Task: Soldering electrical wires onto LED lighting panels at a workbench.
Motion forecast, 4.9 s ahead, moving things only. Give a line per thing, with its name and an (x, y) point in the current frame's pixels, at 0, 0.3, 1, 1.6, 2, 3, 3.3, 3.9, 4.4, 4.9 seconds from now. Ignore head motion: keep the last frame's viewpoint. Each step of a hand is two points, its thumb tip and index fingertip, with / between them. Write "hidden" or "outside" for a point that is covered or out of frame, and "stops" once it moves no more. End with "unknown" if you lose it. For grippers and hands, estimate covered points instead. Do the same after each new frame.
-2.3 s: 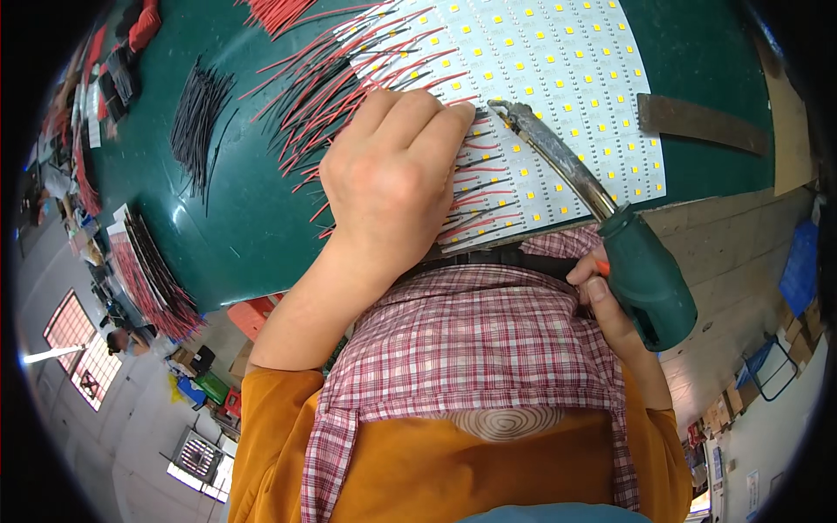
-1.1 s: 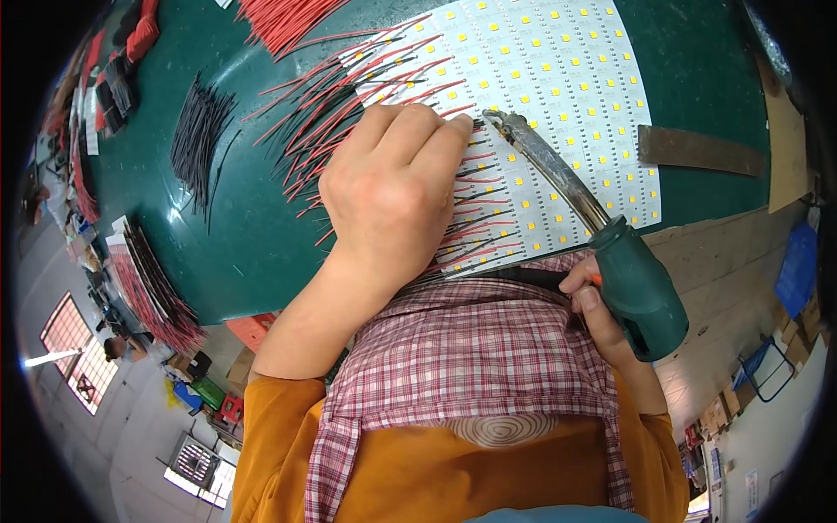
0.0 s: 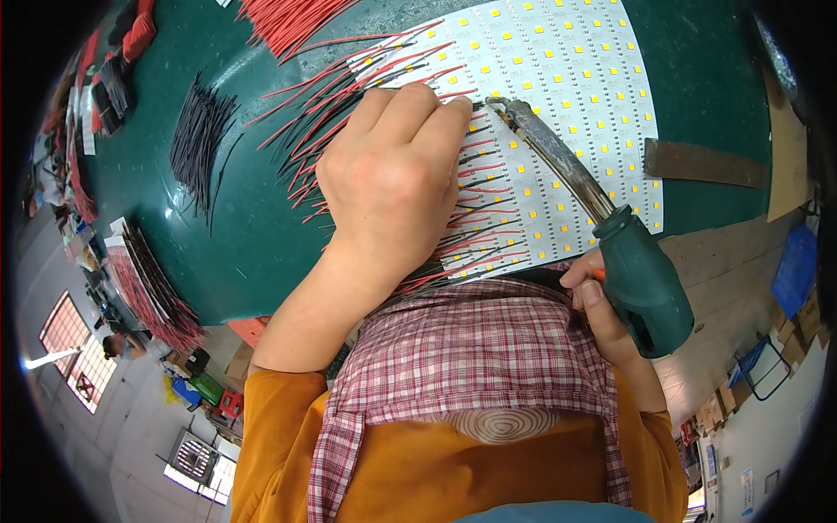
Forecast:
green soldering gun: (628, 256) (625, 255) (635, 245) (649, 237) (634, 221) (708, 213) (701, 239) (636, 253) (663, 243) (654, 237)
small bunch of black wires: (476, 106) (479, 106) (470, 96) (471, 106) (466, 77) hidden hidden hidden hidden hidden
left hand: (435, 138)/(456, 110) (440, 144)/(459, 113) (431, 125)/(450, 103) (435, 128)/(451, 105) (430, 105)/(446, 87) (442, 105)/(446, 96) (449, 123)/(450, 117) (452, 111)/(444, 109) (339, 92)/(332, 79) (190, 139)/(187, 134)
right hand: (573, 281)/(571, 275) (572, 283)/(568, 281) (573, 275)/(570, 271) (589, 276)/(589, 235) (575, 267)/(574, 235) (660, 249)/(663, 207) (650, 276)/(653, 231) (582, 290)/(576, 274) (606, 282)/(606, 249) (604, 279)/(607, 237)

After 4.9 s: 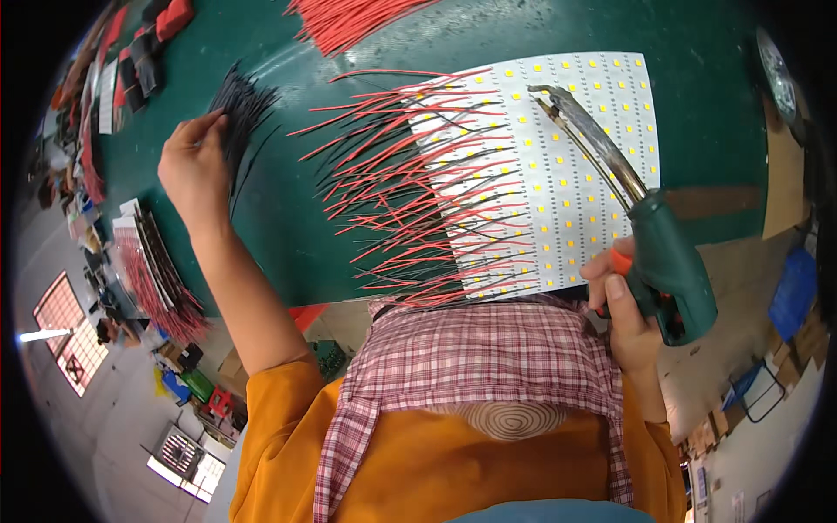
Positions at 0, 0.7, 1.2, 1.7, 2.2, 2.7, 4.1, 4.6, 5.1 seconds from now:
green soldering gun: (657, 238) (647, 236) (638, 234) (663, 233) (649, 237) (680, 224) (680, 215) (679, 218) (657, 246)
few black wires: (222, 118) (493, 90) (484, 92) (473, 91) (514, 84) hidden hidden hidden hidden
left hand: (218, 119)/(215, 114) (454, 100)/(471, 90) (446, 106)/(467, 93) (443, 103)/(461, 89) (479, 97)/(496, 87) (476, 97)/(489, 87) outside outside (377, 12)/(383, 11)
right hand: (610, 276)/(613, 238) (588, 275)/(586, 245) (586, 273)/(589, 244) (604, 269)/(607, 234) (594, 274)/(599, 245) (627, 264)/(627, 227) (629, 246)/(634, 206) (630, 249)/(637, 212) (610, 272)/(615, 231)

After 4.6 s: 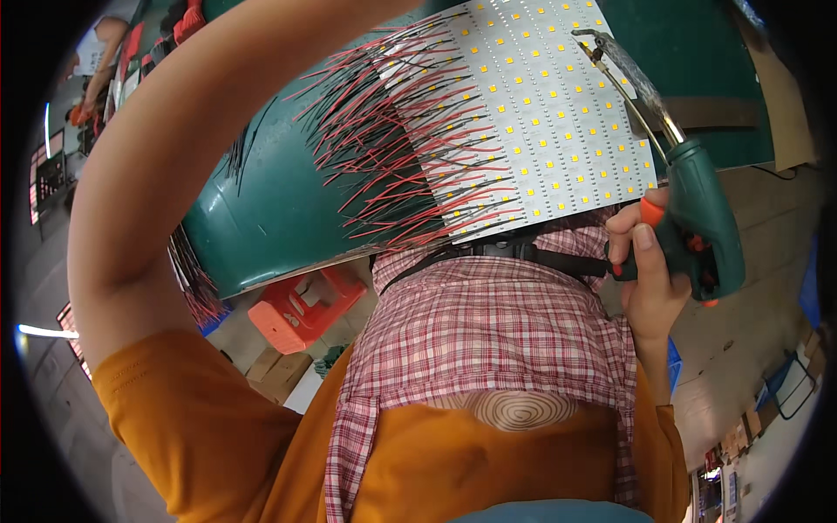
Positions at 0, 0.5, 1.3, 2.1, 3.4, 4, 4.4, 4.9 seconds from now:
green soldering gun: (693, 190) (674, 227) (644, 290) (647, 298) (648, 285) (653, 280) (663, 281) (657, 267)
small bunch of red wires: hidden hidden (519, 164) (524, 169) (526, 150) (527, 151) (527, 151) (523, 132)
left hand: outside (356, 13)/(362, 12) (494, 174)/(507, 158) (497, 179)/(509, 163) (500, 163)/(510, 147) (500, 168)/(512, 148) (501, 166)/(511, 150) (495, 150)/(509, 128)
right hand: (643, 229)/(647, 188) (626, 259)/(628, 215) (595, 307)/(603, 286) (602, 306)/(608, 293) (598, 302)/(598, 288) (604, 298)/(604, 284) (607, 302)/(604, 289) (607, 290)/(604, 281)

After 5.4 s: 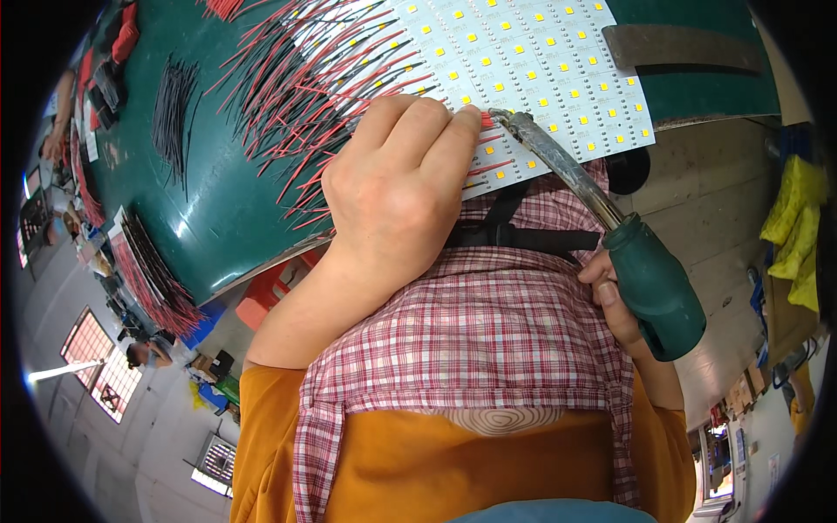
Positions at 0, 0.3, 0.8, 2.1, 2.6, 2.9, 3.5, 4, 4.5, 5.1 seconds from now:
green soldering gun: (640, 261) (649, 258) (650, 249) (660, 239) (672, 225) (669, 224) (673, 210) (664, 217) (680, 199) (669, 196)
small bunch of red wires: (485, 120) (490, 123) (490, 102) (495, 83) (501, 87) (488, 66) (495, 70) (482, 53) (477, 48) (481, 33)
left hand: (455, 143)/(468, 115) (459, 145)/(473, 117) (446, 116)/(475, 99) (453, 101)/(479, 81) (461, 109)/(478, 81) (448, 89)/(471, 65) (456, 99)/(473, 68) (446, 89)/(462, 58) (448, 75)/(463, 49) (447, 67)/(462, 37)
right hand: (586, 279)/(591, 259) (594, 279)/(589, 269) (595, 272)/(592, 267) (609, 264)/(610, 242) (617, 257)/(610, 239) (615, 253)/(608, 240) (615, 246)/(608, 229) (609, 251)/(604, 239) (623, 239)/(612, 226) (613, 240)/(610, 207)

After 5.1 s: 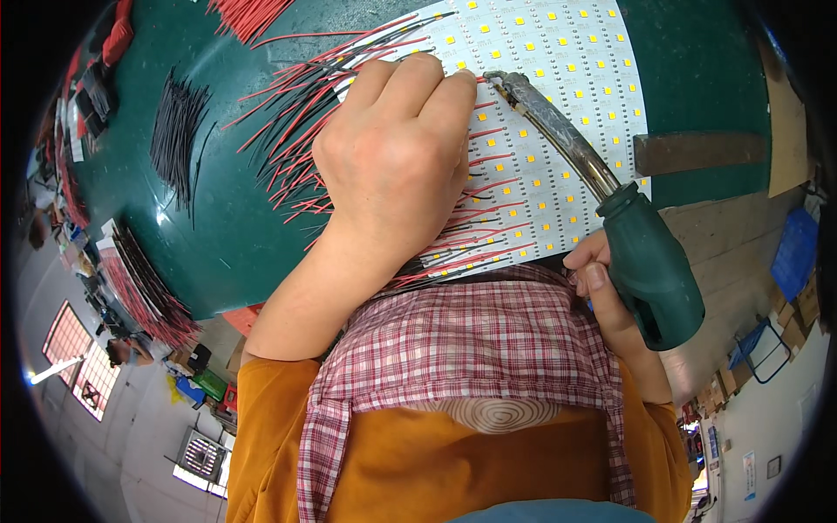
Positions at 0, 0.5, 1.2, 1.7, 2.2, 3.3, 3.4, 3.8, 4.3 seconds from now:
green soldering gun: (634, 238) (652, 235) (665, 234) (655, 222) (671, 220) (667, 200) (663, 202) (649, 196) (637, 196)
small bunch of red wires: (480, 81) (486, 81) (491, 85) (485, 58) (485, 58) hidden hidden hidden hidden
few red wires: hidden hidden hidden hidden hidden outside outside (473, 40) (466, 38)
left hand: (444, 111)/(462, 85) (446, 118)/(466, 91) (455, 119)/(473, 95) (446, 80)/(471, 63) (446, 85)/(469, 65) outside outside (436, 72)/(451, 51) (433, 72)/(445, 46)
right hand: (578, 272)/(579, 243) (595, 268)/(591, 252) (607, 273)/(610, 232) (599, 262)/(603, 231) (609, 258)/(605, 225) (615, 238)/(615, 198) (611, 239)/(610, 198) (593, 237)/(594, 196) (581, 241)/(583, 209)

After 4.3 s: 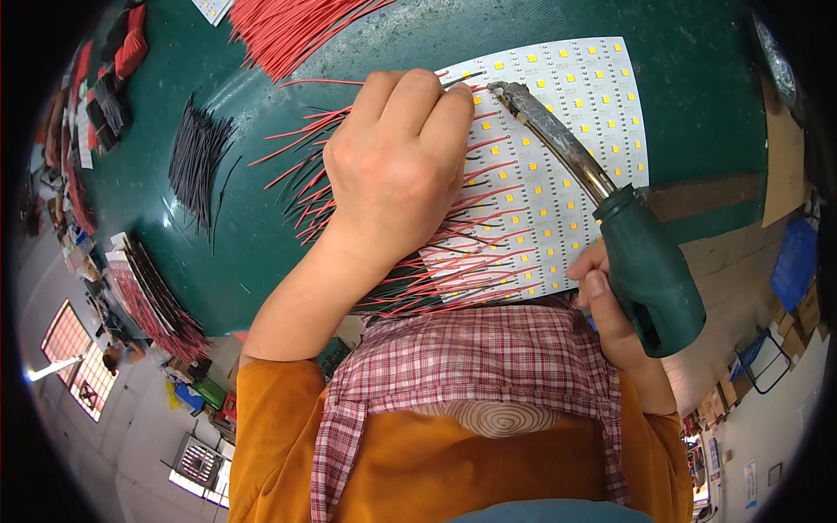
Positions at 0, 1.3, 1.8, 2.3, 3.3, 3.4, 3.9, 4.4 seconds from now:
green soldering gun: (633, 241) (639, 218) (674, 216) (683, 225) (652, 185) (654, 188) (643, 193) (639, 211)
few red wires: (477, 89) (471, 65) (477, 62) hidden hidden hidden hidden hidden
bunch of black wires: hidden hidden hidden hidden (210, 78) (211, 74) (202, 76) (189, 91)
left hand: (445, 122)/(457, 98) (431, 88)/(458, 70) (442, 99)/(459, 71) (306, 72)/(312, 37) (203, 86)/(200, 79) (203, 83)/(200, 76) (198, 88)/(196, 78) (180, 105)/(180, 102)
right hand: (578, 283)/(581, 253) (585, 260)/(590, 233) (608, 257)/(606, 220) (637, 257)/(643, 220) (610, 232)/(617, 196) (610, 233)/(617, 197) (601, 234)/(608, 200) (596, 245)/(600, 216)

